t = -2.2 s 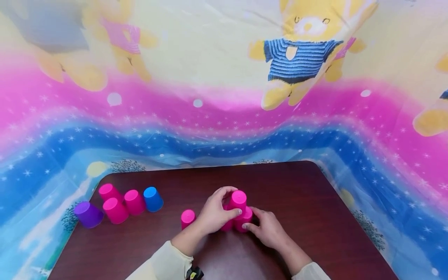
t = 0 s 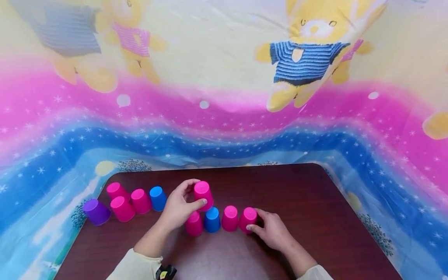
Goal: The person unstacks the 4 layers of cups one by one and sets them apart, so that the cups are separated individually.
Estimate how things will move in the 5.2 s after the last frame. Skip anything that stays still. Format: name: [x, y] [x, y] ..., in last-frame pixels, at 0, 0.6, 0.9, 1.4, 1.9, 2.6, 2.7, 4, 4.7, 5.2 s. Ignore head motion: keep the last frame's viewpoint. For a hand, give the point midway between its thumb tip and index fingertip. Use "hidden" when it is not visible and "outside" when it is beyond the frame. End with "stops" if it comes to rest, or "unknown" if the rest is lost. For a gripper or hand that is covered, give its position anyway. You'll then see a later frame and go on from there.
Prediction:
pink plastic cup: [204, 194] [189, 195] [179, 195] [166, 197] [151, 204] [132, 211] [130, 211] [152, 218] [158, 218] [157, 216]
left hand: [204, 191] [190, 191] [181, 192] [168, 193] [152, 199] [134, 205] [132, 206] [153, 214] [159, 215] [158, 209]

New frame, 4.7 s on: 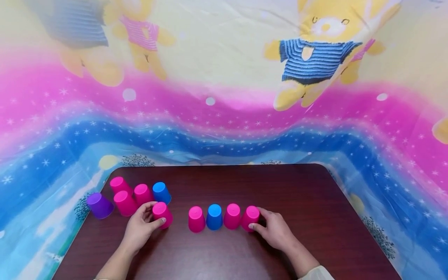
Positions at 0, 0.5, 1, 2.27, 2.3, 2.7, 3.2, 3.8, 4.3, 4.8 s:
pink plastic cup: [197, 219] [197, 219] [197, 219] [197, 219] [197, 219] [196, 218] [192, 214] [177, 212] [164, 210] [150, 208]
left hand: [162, 211] [161, 205] [171, 199] [201, 215] [201, 215] [200, 214] [195, 209] [180, 207] [165, 203] [151, 201]

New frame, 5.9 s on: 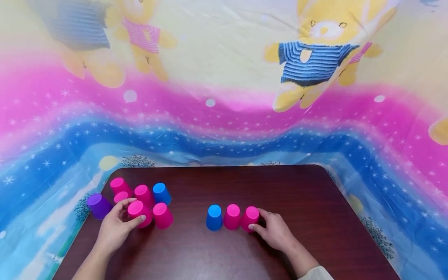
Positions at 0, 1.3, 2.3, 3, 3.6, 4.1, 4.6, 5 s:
left hand: [141, 207] [145, 209] [153, 199] [189, 204] [212, 209] [217, 211] stops

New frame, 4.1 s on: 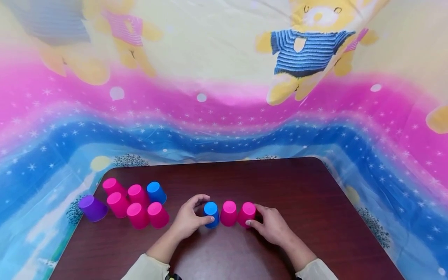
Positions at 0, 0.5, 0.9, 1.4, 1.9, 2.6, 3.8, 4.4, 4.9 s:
blue plastic cup: [211, 215] [211, 214] [209, 213] [200, 207] [187, 203] [165, 196] [123, 195] [112, 203] [111, 206]
left hand: [213, 209] [214, 210] [212, 209] [202, 202] [189, 198] [165, 190] [122, 187] [111, 195] [111, 199]

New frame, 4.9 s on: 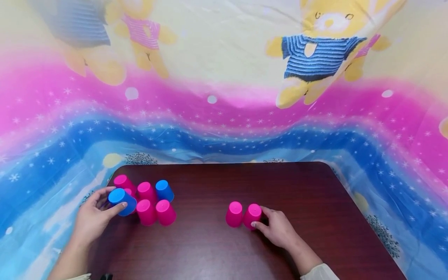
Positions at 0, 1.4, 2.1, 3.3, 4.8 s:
blue plastic cup: [122, 201] [130, 216] stops
left hand: [122, 194] [130, 210] [129, 199] [193, 201] [238, 212]

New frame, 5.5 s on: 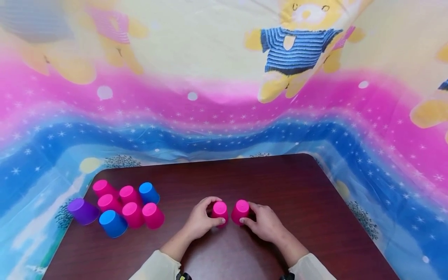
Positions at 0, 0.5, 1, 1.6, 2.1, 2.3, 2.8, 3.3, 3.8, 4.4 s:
pink plastic cup: [220, 213] [211, 213] [200, 214] [175, 220] [158, 225] [152, 227] [132, 234] [121, 239] [116, 242] [116, 243]
left hand: [225, 211] [217, 211] [204, 212] [177, 217] [161, 219] [154, 222] [134, 228] [122, 232] [117, 236] [118, 238]

